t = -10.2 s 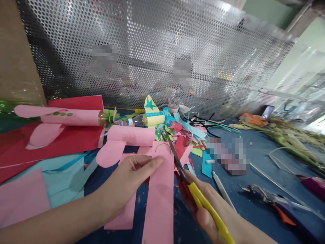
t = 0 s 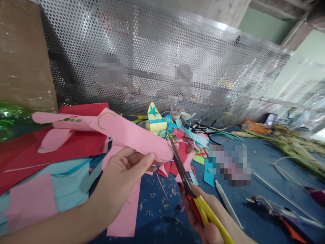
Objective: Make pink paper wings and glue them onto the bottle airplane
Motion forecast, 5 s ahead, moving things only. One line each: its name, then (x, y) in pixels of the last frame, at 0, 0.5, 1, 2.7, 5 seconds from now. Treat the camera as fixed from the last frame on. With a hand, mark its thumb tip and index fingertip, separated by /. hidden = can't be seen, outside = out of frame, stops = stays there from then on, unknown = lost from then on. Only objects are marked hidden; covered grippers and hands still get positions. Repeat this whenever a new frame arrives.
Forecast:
pink paper wing strip: (133, 136) (135, 131) (137, 126) (141, 138) (160, 207)
scissors with yellow and red handles: hidden (193, 196) (191, 197) hidden (190, 205)
left hand: (156, 153)/(155, 155) (155, 150)/(151, 156) (154, 149)/(152, 152) (162, 159)/(164, 163) (166, 171)/(145, 189)

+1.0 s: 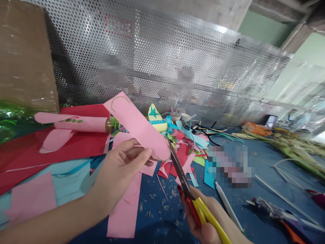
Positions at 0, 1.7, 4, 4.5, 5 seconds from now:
pink paper wing strip: (138, 127) (142, 139) (160, 207) (164, 207) (170, 208)
scissors with yellow and red handles: (191, 198) hidden (190, 206) stops
left hand: (155, 150)/(153, 153) (163, 160)/(164, 163) (166, 172)/(145, 189) (168, 173)/(153, 192) (167, 175)/(155, 194)

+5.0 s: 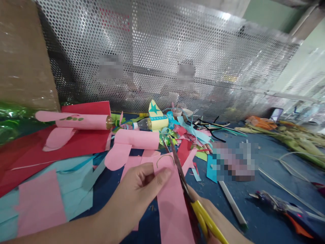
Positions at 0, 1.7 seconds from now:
pink paper wing strip: (172, 202) (164, 200)

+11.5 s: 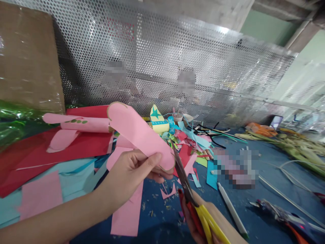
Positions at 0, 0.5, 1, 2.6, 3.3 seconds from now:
pink paper wing strip: (141, 135) (145, 136) (147, 132) (148, 140) (164, 163)
scissors with yellow and red handles: hidden (194, 207) (194, 209) (195, 190) (196, 163)
left hand: (169, 157)/(173, 169) (164, 155)/(171, 168) (159, 151)/(165, 170) (168, 156)/(170, 171) (176, 181)/(177, 196)

